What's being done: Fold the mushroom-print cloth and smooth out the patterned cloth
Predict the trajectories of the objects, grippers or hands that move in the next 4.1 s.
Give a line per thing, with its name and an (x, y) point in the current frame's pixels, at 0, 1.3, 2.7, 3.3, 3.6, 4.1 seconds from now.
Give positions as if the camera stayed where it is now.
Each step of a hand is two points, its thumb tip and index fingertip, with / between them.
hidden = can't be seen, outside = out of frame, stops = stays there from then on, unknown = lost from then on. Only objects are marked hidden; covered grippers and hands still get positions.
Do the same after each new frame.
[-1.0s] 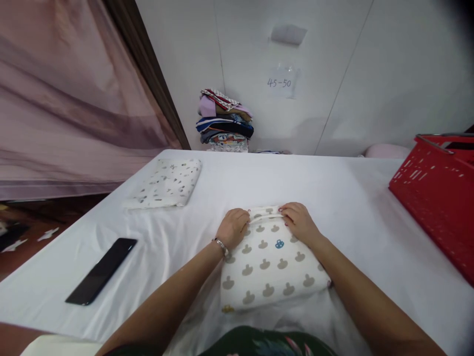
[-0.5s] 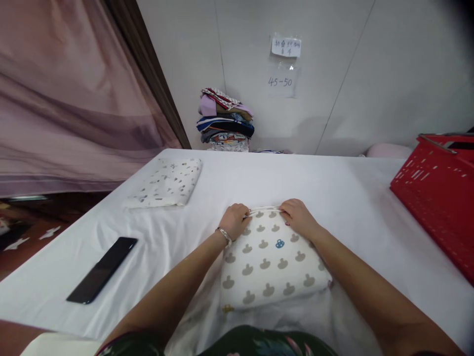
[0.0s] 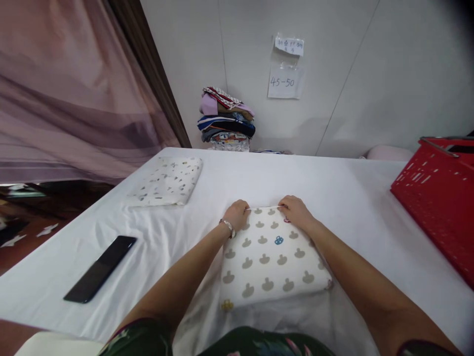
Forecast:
left hand: (248, 209)/(249, 210) (245, 207)/(247, 210) (267, 226)/(262, 207) (269, 224)/(259, 206) (270, 224)/(259, 207) (245, 218)/(236, 207)
right hand: (280, 206)/(279, 208) (277, 202)/(277, 206) (259, 221)/(260, 205) (263, 218)/(264, 204) (275, 210)/(279, 200) (274, 211)/(278, 200)

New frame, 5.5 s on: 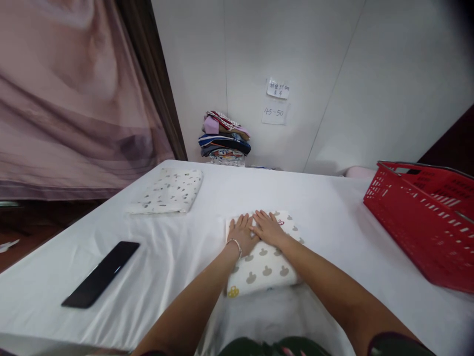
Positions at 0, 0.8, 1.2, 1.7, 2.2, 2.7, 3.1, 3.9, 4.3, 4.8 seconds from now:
left hand: (259, 233)/(252, 217) (262, 234)/(251, 217) (261, 232)/(251, 217) (250, 224)/(239, 214) (249, 224)/(240, 215) (249, 224)/(240, 214) (266, 232)/(258, 216) (265, 234)/(258, 217) (247, 227)/(237, 216) (246, 227)/(237, 216)
right hand: (250, 228)/(251, 215) (273, 217)/(276, 209) (270, 229)/(273, 217) (269, 228)/(272, 216) (255, 225)/(256, 213) (269, 217)/(272, 209) (269, 216)/(272, 209) (256, 225)/(256, 215) (267, 221)/(268, 211) (269, 220)/(270, 210)

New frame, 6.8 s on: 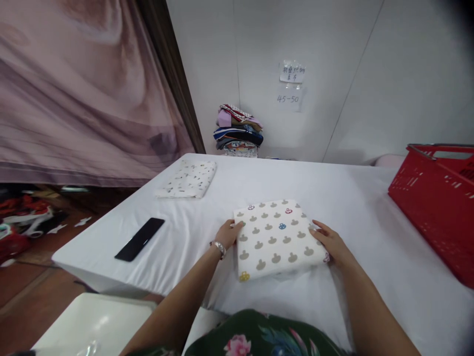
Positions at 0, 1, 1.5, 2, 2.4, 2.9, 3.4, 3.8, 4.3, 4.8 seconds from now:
left hand: (242, 222)/(238, 224) (238, 213)/(235, 217) (267, 237)/(258, 219) (268, 228)/(258, 213) (266, 222)/(255, 207) (269, 219)/(258, 204) unknown
right hand: (311, 229)/(312, 222) (310, 233)/(311, 222) (310, 234)/(310, 222) (310, 234)/(309, 223) (309, 234)/(307, 223) (309, 234)/(306, 223) (311, 232)/(312, 222) (274, 221)/(271, 209) (268, 212)/(269, 201) (275, 206)/(278, 197)

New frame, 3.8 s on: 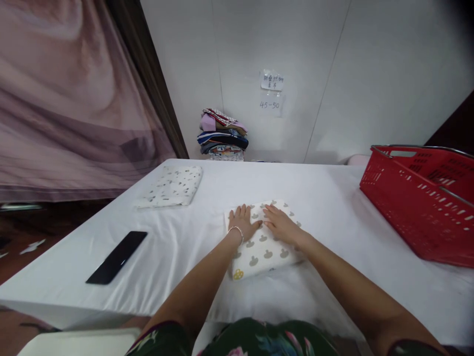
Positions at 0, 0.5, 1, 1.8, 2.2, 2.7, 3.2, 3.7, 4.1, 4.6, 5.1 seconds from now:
right hand: (266, 222)/(262, 211) (259, 213)/(259, 203) (265, 207)/(268, 198) (289, 218)/(290, 210) (302, 231)/(305, 228) (300, 235)/(303, 226) (302, 233)/(303, 229) (306, 240)/(308, 232) (306, 242)/(306, 236) (309, 245)/(309, 243) (292, 246)/(292, 228)

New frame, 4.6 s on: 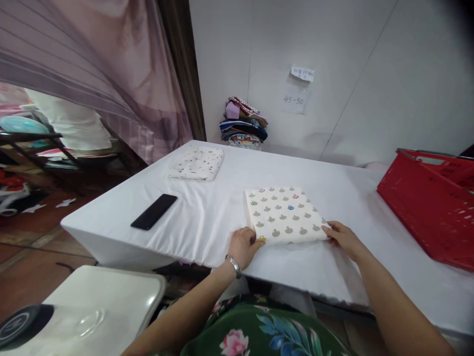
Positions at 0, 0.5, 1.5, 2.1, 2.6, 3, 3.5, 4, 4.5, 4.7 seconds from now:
mushroom-print cloth: (281, 214) (281, 213) (279, 216) (280, 217) (282, 217) (284, 216) (284, 214) (294, 214) (295, 211) (296, 211)
left hand: (263, 242)/(255, 244) (263, 229)/(263, 224) (274, 204)/(267, 192) unknown
right hand: (322, 227)/(322, 227) (308, 224)/(309, 210) (280, 199)/(284, 190) (276, 196)/(279, 187) (289, 191)/(294, 186) (303, 204)/(307, 197) (312, 216)/(312, 217) (326, 206)/(331, 205) (290, 227)/(287, 213) (278, 241)/(277, 219)

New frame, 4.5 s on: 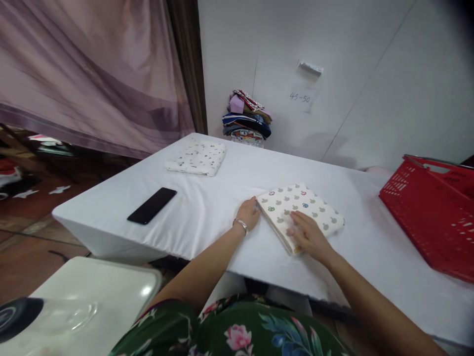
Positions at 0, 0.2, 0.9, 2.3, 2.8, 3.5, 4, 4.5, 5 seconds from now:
right hand: (293, 229)/(290, 215) (280, 243)/(279, 220) (285, 242)/(280, 222) (329, 212)/(330, 206) (335, 214)/(337, 210) (329, 209)/(331, 203) (298, 204)/(300, 194) (285, 194)/(288, 186) (310, 199)/(315, 194)

